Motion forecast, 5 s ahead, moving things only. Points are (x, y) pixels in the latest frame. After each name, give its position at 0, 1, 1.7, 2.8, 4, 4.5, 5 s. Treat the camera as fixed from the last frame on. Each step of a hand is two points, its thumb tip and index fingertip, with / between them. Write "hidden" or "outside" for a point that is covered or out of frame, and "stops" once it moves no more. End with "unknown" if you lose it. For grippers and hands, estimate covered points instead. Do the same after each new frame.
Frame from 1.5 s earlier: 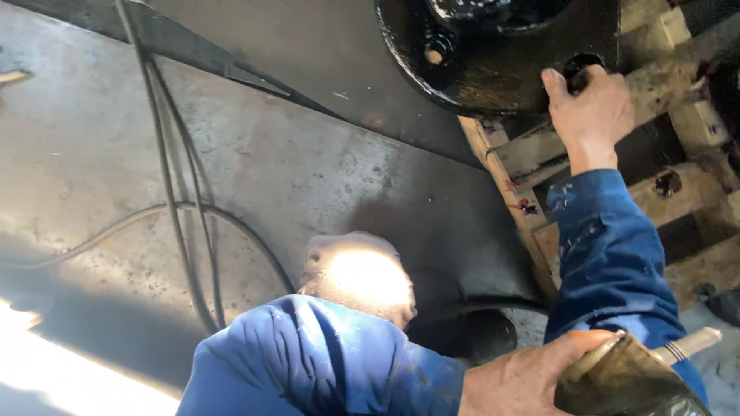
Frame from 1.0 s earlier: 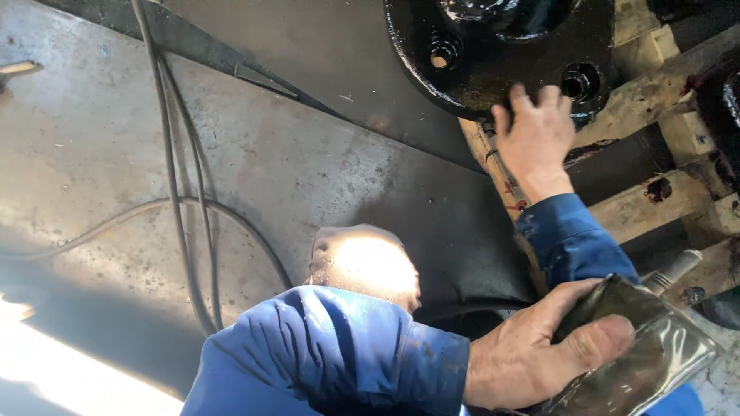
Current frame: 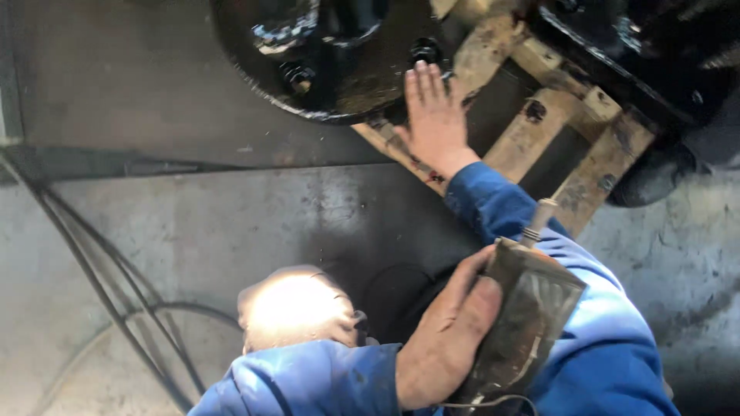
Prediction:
plastic-wrapped remote control with antenna: (517, 329) (489, 318) (479, 319) (492, 326) (613, 147) (701, 111) (676, 89)
left hand: (490, 286)/(521, 255) (474, 247)/(503, 243) (458, 253)/(487, 243) (465, 270)/(493, 251) (623, 192)/(613, 92) (686, 168)/(706, 42) (674, 128)/(705, 20)
right hand: (396, 127)/(413, 69) (385, 128)/(390, 72) (387, 115)/(394, 53) (379, 138)/(366, 83) (430, 65)/(469, 29) (431, 72)/(476, 31) outside

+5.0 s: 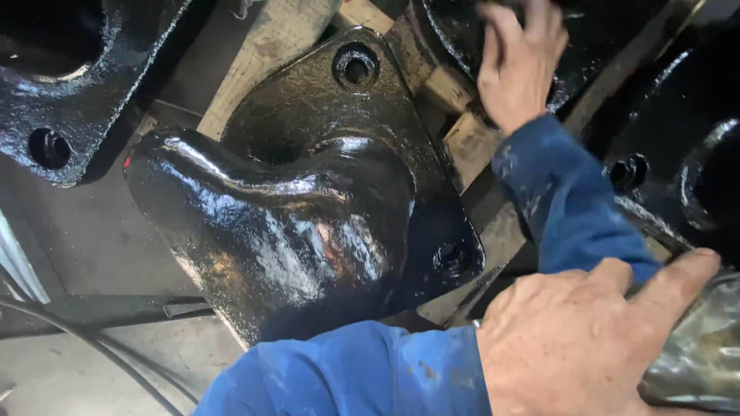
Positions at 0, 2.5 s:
plastic-wrapped remote control with antenna: (694, 352) (693, 391)
left hand: outside/(695, 259) (703, 385)/(734, 264)

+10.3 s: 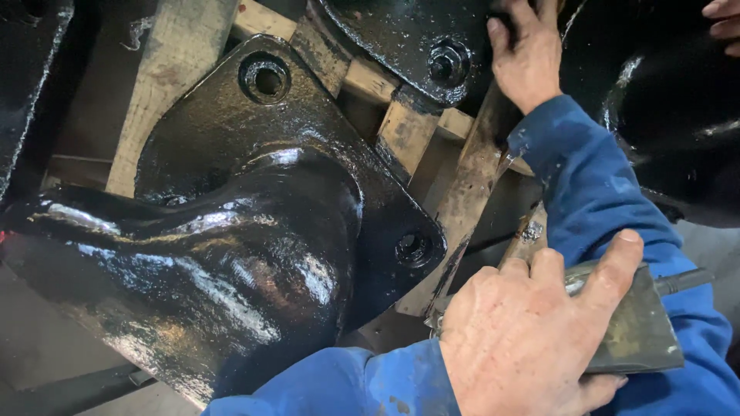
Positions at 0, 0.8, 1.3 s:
plastic-wrapped remote control with antenna: (607, 321) (615, 316) (566, 317)
left hand: (611, 391)/(639, 232) (628, 406)/(640, 225) (569, 391)/(595, 243)
right hand: (494, 25)/(500, 4) (484, 30)/(486, 14) (503, 58)/(499, 62)

